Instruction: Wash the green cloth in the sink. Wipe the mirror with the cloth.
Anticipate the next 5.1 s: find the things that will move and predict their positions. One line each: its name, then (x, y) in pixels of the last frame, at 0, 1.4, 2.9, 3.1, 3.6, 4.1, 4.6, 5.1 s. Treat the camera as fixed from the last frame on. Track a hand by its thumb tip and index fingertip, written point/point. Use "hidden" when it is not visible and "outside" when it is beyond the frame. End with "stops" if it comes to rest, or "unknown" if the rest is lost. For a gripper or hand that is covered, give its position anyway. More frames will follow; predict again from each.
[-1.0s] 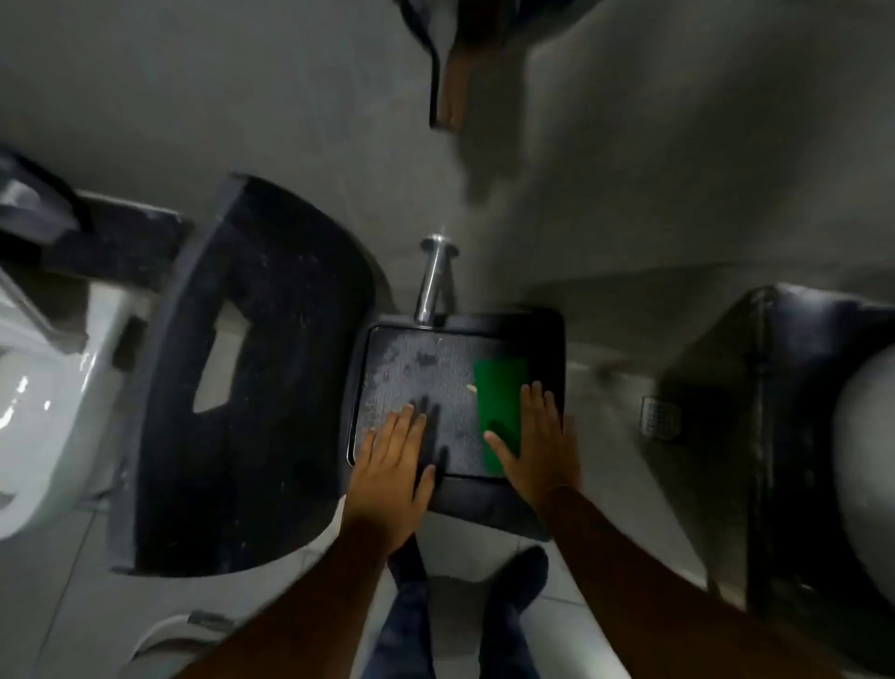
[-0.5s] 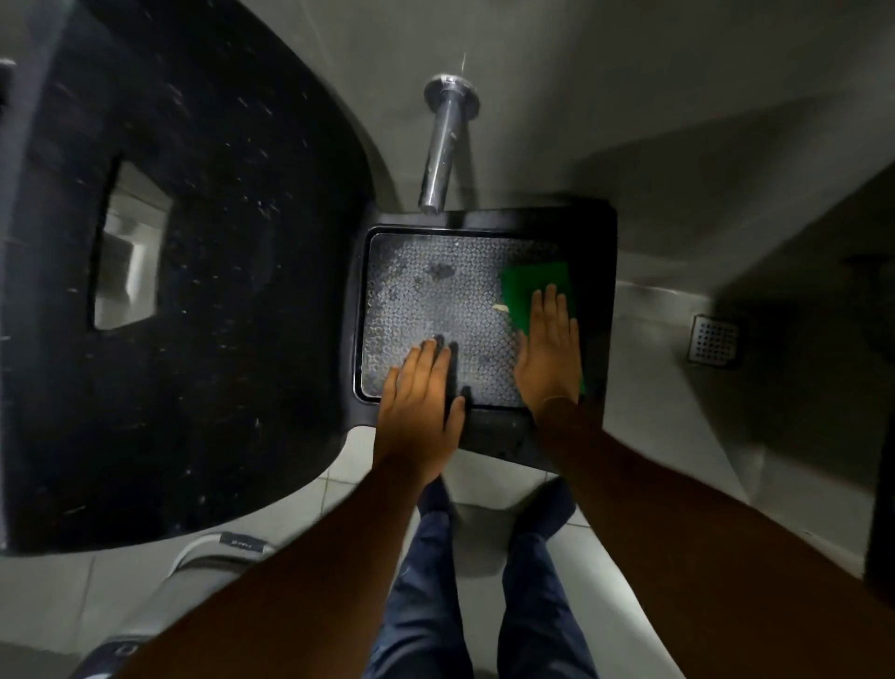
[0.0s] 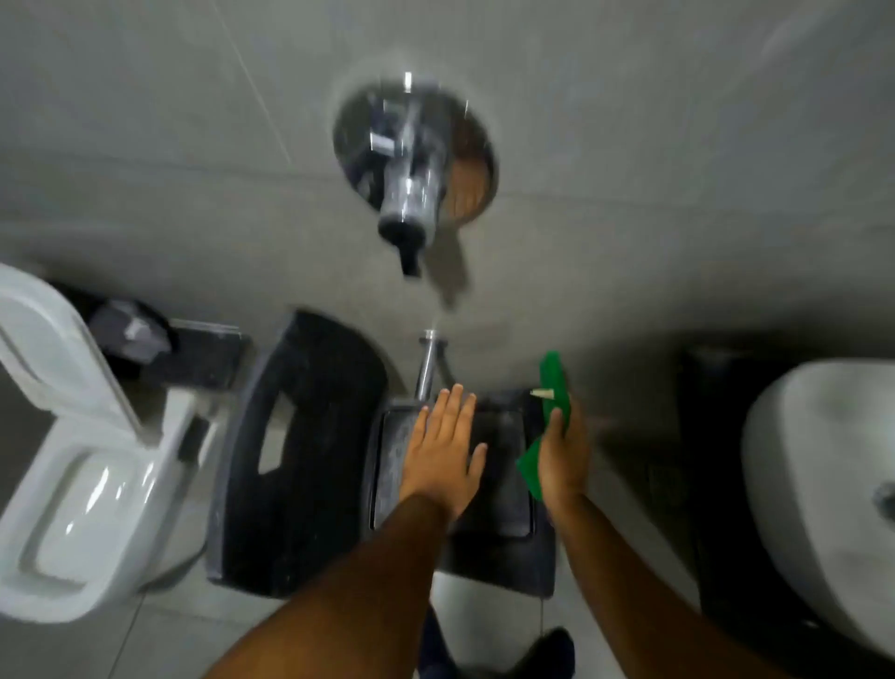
green cloth: (550, 420) outside hidden hidden hidden hidden hidden outside
right hand: (559, 416)/(562, 400) outside unknown

